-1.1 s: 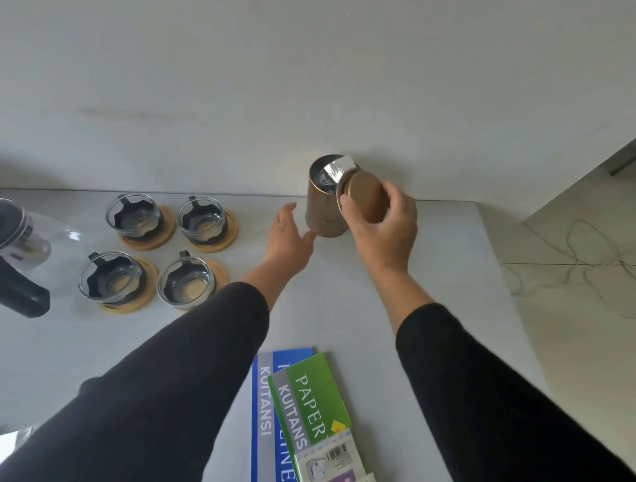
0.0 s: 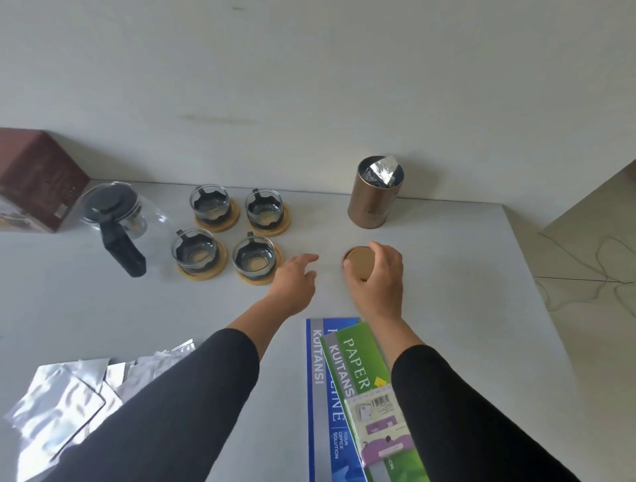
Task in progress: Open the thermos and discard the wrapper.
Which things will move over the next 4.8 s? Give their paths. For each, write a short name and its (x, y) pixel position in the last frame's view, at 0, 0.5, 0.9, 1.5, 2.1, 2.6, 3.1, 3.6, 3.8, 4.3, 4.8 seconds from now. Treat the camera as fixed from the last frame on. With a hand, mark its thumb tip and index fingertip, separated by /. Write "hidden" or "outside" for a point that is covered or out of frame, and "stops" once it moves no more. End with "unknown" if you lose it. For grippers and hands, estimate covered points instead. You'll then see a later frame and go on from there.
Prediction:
bunch of silver foil wrappers: (79, 403) (79, 403) (79, 403) (99, 425) (116, 420) (117, 412) (140, 421) outside outside outside outside
left hand: (311, 268)/(315, 252) (122, 353)/(133, 324) outside/(53, 402) (98, 468)/(69, 392) (109, 437)/(112, 407) (103, 439)/(111, 410) (118, 418)/(93, 362) outside/(334, 448) outside outside outside
right hand: (349, 259)/(370, 241) (199, 382)/(230, 350) (106, 472)/(194, 384) (125, 463)/(180, 380) (110, 397)/(175, 394) (115, 419)/(155, 409) (133, 430)/(167, 412) outside outside outside outside

